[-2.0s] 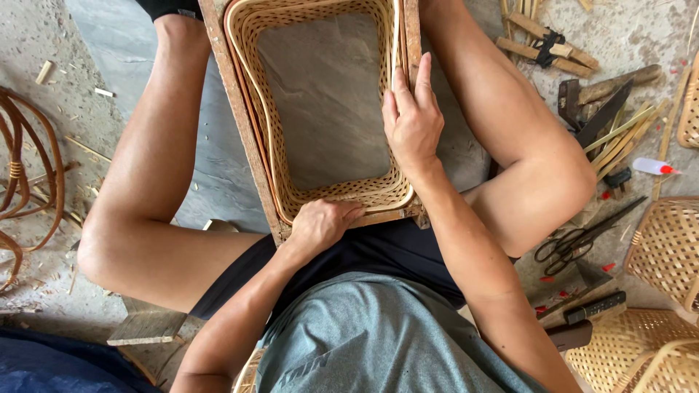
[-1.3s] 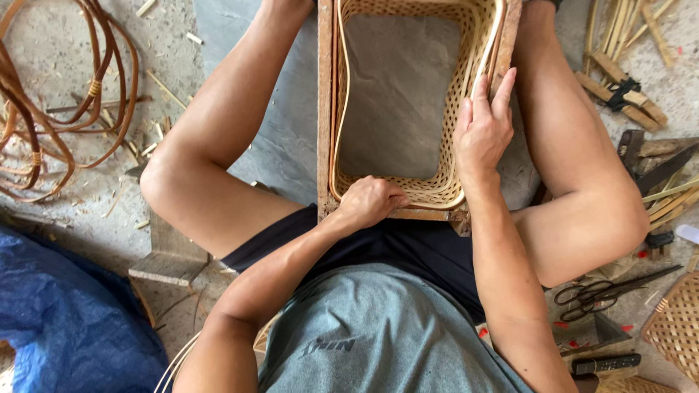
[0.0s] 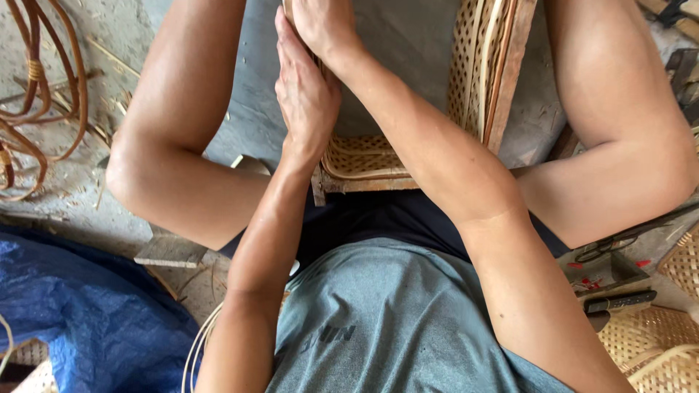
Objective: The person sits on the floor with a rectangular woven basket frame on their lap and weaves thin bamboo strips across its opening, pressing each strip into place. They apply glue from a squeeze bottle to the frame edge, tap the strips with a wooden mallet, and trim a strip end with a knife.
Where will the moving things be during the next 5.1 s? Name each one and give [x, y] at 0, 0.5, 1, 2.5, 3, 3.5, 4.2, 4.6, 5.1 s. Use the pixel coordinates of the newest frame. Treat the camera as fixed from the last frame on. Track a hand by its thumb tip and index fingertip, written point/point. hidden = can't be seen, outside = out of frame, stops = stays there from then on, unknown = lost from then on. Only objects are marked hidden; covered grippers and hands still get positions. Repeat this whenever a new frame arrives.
woven basket in wooden frame: [404, 60] [400, 54] [399, 36] [409, 13] [405, 17] [393, 49] [395, 76] [367, 30] [374, 40]
left hand: [327, 54]/[274, 8] [332, 44]/outside [325, 120]/[303, 128] [327, 53]/[276, 5] [336, 51]/outside [351, 110]/[358, 92] [381, 191]/[382, 167] [352, 186]/[355, 164] [372, 165]/[367, 153]

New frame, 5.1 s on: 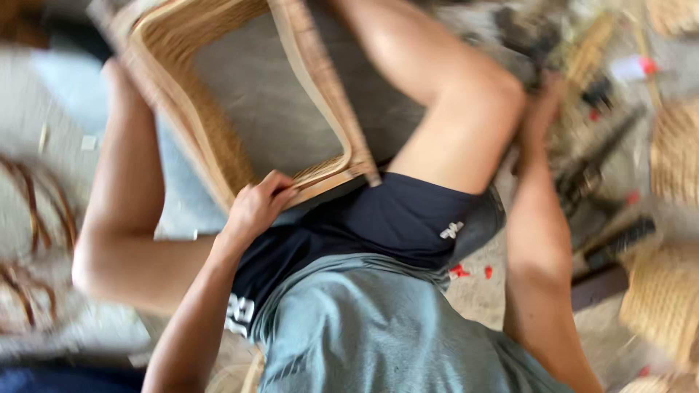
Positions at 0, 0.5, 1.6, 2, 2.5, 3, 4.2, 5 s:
woven basket in wooden frame: [246, 98] [255, 86] [273, 124] [280, 132] [279, 123] [242, 90] [242, 97] [256, 88]
large dark-bladed knife: hidden [444, 134] [380, 207] [377, 217] [577, 179] hidden hidden hidden
thin bamboo strip: hidden [525, 32] hidden hidden hidden hidden outside [343, 31]
left hand: [292, 192]/[287, 185] [301, 179]/[292, 177] [312, 196]/[298, 180] [313, 206]/[298, 185] [312, 202]/[302, 189] [298, 220]/[291, 192] [304, 222]/[296, 204] outside
right hand: [532, 73]/[560, 50] [479, 160]/[461, 125] [404, 232]/[381, 198] [396, 241]/[376, 209] [567, 109]/[571, 104] [492, 125]/[494, 130] outside outside

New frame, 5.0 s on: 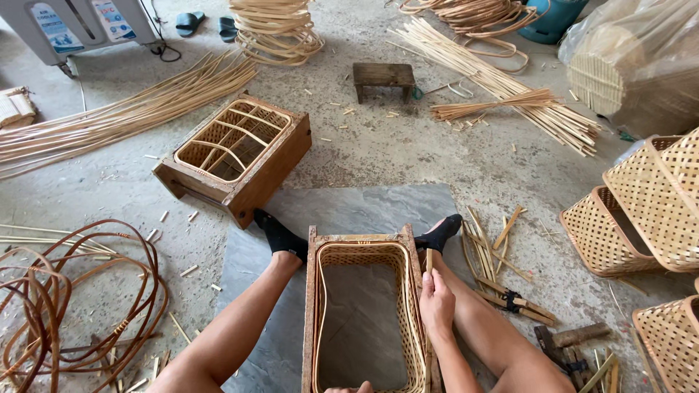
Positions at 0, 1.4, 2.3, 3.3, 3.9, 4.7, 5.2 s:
thin bamboo strip: [431, 311] [385, 315] [385, 314] hidden [387, 317] [388, 308] [388, 309]
left hand: [257, 207]/[254, 202] [274, 219]/[272, 215] [358, 373]/[359, 363] outside outside [323, 232]/[327, 237] [388, 387]/[378, 385]
right hand: [427, 273]/[433, 268] [382, 263]/[384, 248] [384, 267]/[385, 252] unknown

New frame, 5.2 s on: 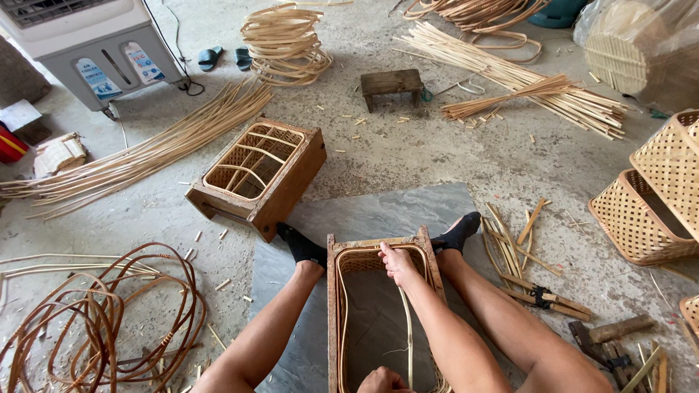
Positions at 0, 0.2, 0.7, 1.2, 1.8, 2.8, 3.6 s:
woven basket in wooden frame: [388, 322] [387, 323] [390, 332] [390, 328] [390, 328] [388, 332] [359, 337]
left hand: outside/[406, 392] outside/[401, 391] outside [400, 372]/[390, 370] [290, 220]/[283, 216] [345, 321]/[319, 291] [314, 330]/[294, 302]
right hand: [377, 235]/[376, 250] [385, 258]/[388, 263] [405, 320]/[397, 317] [406, 317]/[406, 309] [499, 311]/[505, 296] [557, 340]/[544, 345] outside

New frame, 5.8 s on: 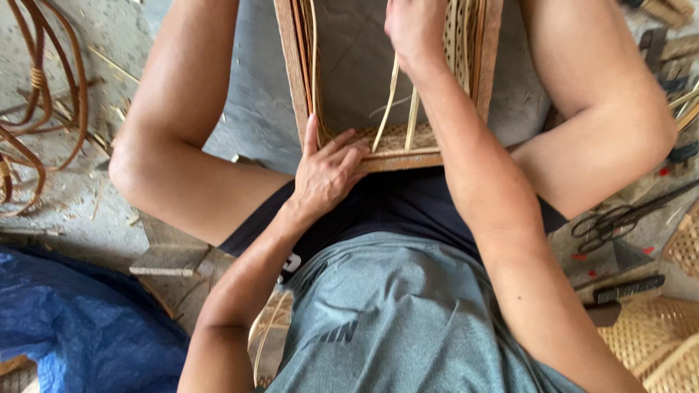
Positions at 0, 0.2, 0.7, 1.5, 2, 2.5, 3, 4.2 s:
woven basket in wooden frame: [388, 49] [384, 17] [386, 26] [388, 22] [390, 26] [384, 17] [382, 45] [365, 26]
thin bamboo strip: [396, 60] [394, 29] [383, 23] [377, 19] [373, 21] [376, 33] stops
left hand: [364, 172]/[363, 152] [365, 169]/[368, 143] [363, 170]/[367, 142] [373, 120]/[360, 131] [374, 117]/[361, 128] [355, 130]/[354, 129] [317, 99]/[284, 58] [306, 102]/[303, 73]
right hand: outside outside outside outside outside outside [456, 136]/[481, 82] [576, 130]/[586, 127]

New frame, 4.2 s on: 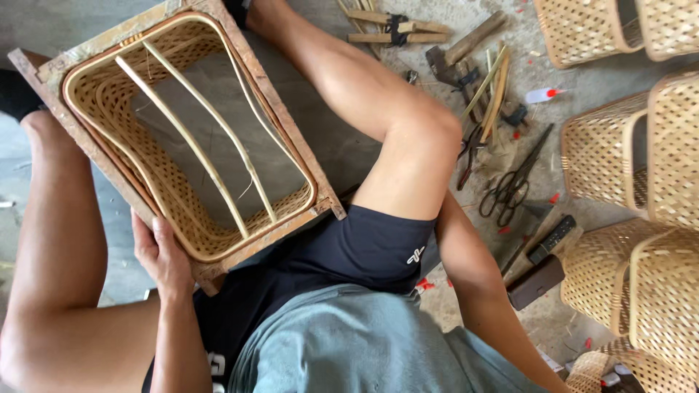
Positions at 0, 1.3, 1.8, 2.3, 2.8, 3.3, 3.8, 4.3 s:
woven basket in wooden frame: [186, 140] [215, 132] [211, 131] [220, 139] [220, 142] [223, 136] [210, 138] [190, 112]
wooden mallet stick: hidden [478, 20] [446, 119] [341, 228] [323, 222] [266, 275] [204, 261] [187, 186]
left hand: [158, 217]/[150, 194] [163, 192]/[136, 174] [174, 190]/[130, 171] [189, 203]/[138, 180] [190, 201]/[136, 177] [191, 194]/[134, 175] [167, 187]/[134, 169] [171, 185]/[128, 169]
right hand: [426, 131]/[433, 126] [454, 47]/[471, 47] [396, 132]/[402, 111] [303, 234]/[308, 211] [288, 232]/[288, 211] [218, 283]/[200, 262] [167, 274]/[140, 255] [153, 212]/[133, 188]

